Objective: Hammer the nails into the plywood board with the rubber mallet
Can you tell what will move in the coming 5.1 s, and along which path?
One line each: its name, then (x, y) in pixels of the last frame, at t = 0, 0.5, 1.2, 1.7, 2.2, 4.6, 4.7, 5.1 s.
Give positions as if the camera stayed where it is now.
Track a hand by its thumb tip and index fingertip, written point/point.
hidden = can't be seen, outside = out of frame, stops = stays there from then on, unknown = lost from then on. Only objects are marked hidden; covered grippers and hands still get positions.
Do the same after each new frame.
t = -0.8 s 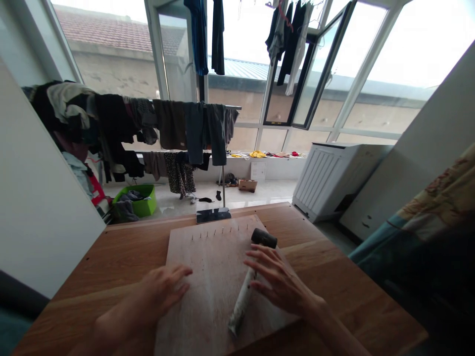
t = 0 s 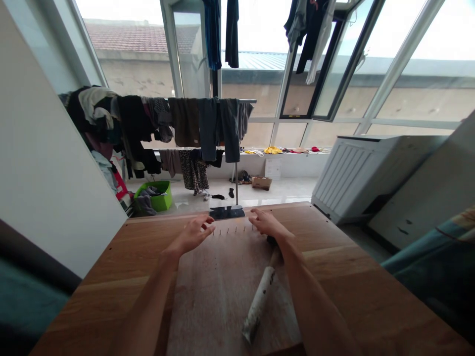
left hand: (214, 227)/(214, 225) (217, 231)/(220, 229) (222, 233)/(224, 234) (221, 229)/(225, 233) (229, 237)/(226, 240) unknown
right hand: (250, 218)/(250, 212) (251, 225)/(247, 225) (237, 229)/(235, 231) (228, 229)/(224, 231) (230, 238)/(227, 238) (295, 310)/(287, 299) (309, 304)/(302, 294) (312, 301)/(306, 286)

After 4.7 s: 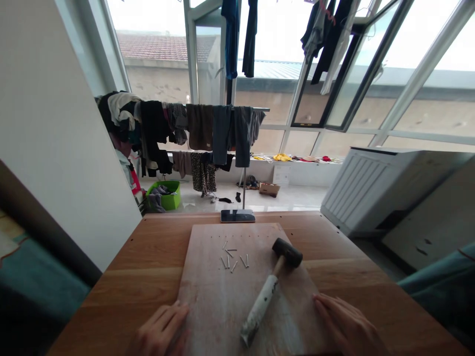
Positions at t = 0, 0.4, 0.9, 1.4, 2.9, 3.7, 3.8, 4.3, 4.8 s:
rubber mallet with black head and white handle: (272, 279) (272, 279) (272, 279) (291, 268) (254, 256) (300, 251) (304, 251) (313, 254) (314, 256)
small metal nail: hidden hidden hidden hidden (218, 235) (237, 239) (254, 236) (272, 231) (275, 234)
right hand: (318, 308)/(310, 299) (321, 306)/(315, 293) (321, 306)/(316, 294) (273, 276)/(271, 271) (248, 257)/(244, 235) (286, 249)/(280, 227) (285, 248)/(280, 227) (287, 245)/(286, 229) (291, 250)/(287, 230)

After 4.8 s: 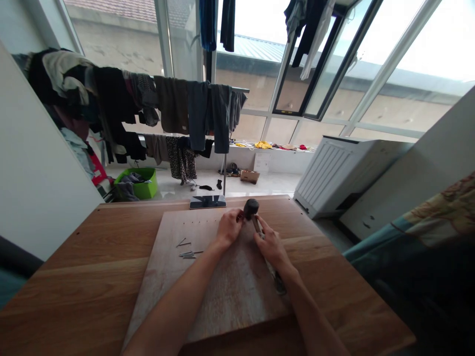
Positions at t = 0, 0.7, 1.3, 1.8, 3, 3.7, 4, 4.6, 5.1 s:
left hand: (242, 218)/(247, 217) (241, 217)/(244, 218) (242, 218)/(243, 219) (243, 217)/(243, 218) (243, 217)/(245, 217) (243, 217)/(244, 217) (237, 223)/(239, 213) (194, 248)/(202, 249) (185, 246)/(196, 246)

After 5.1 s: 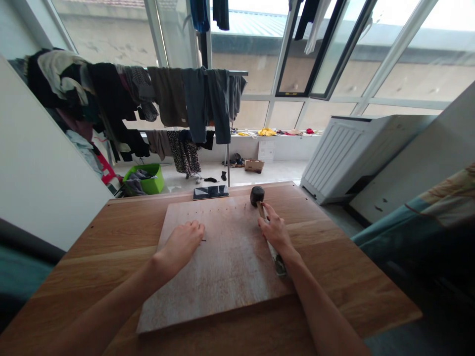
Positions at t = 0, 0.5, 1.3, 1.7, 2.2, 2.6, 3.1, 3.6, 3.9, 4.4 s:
rubber mallet with black head and white handle: (267, 226) (267, 226) (267, 227) (263, 222) (256, 226) (256, 226) (257, 227) (254, 228) stops
small metal nail: (203, 231) (206, 224) (235, 207) stops
small metal nail: hidden hidden hidden hidden hidden hidden hidden (201, 232) (222, 202) (226, 207)
left hand: (190, 235)/(200, 234) (199, 230)/(204, 231) (236, 205)/(240, 204) (235, 205)/(240, 204) (236, 207)/(238, 199) (236, 207)/(238, 200) (226, 209)/(227, 207) (193, 237)/(199, 234) (221, 206)/(223, 204) (227, 206)/(228, 206)
right hand: (261, 218)/(261, 203) (261, 218)/(261, 203) (261, 218)/(261, 202) (254, 213)/(257, 196) (246, 218)/(248, 200) unknown

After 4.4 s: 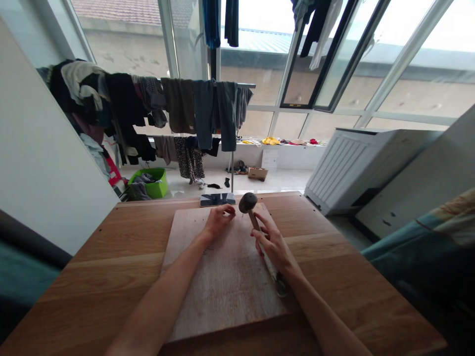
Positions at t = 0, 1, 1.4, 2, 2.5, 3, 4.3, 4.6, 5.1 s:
rubber mallet with black head and white handle: (262, 238) (256, 243) (259, 244) (255, 249) (260, 235) (250, 238) (248, 241) stops
small metal nail: hidden hidden hidden (219, 229) (226, 214) stops
left hand: (234, 214)/(236, 214) (232, 217)/(236, 213) (223, 225)/(225, 222) (218, 232)/(219, 230) (225, 216)/(228, 214) (226, 216)/(229, 211) (217, 220)/(218, 220) (217, 214)/(218, 212) (218, 217)/(220, 217)
right hand: (253, 230)/(254, 212) (247, 235)/(246, 216) (248, 236)/(246, 218) (242, 241)/(239, 231) (247, 221)/(248, 213) (240, 223)/(237, 213) (239, 225)/(238, 214) stops

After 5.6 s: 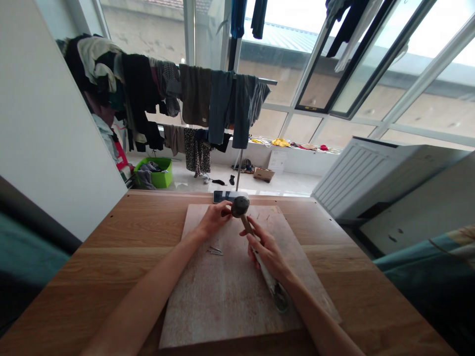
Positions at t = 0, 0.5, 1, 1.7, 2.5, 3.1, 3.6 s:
small metal nail: hidden hidden (240, 247) (227, 214) stops
left hand: (233, 216)/(236, 209) (220, 242)/(224, 235) (227, 251)/(236, 258) (225, 216)/(228, 214) (224, 215)/(225, 217) (223, 217)/(226, 217) (232, 258)/(233, 253)

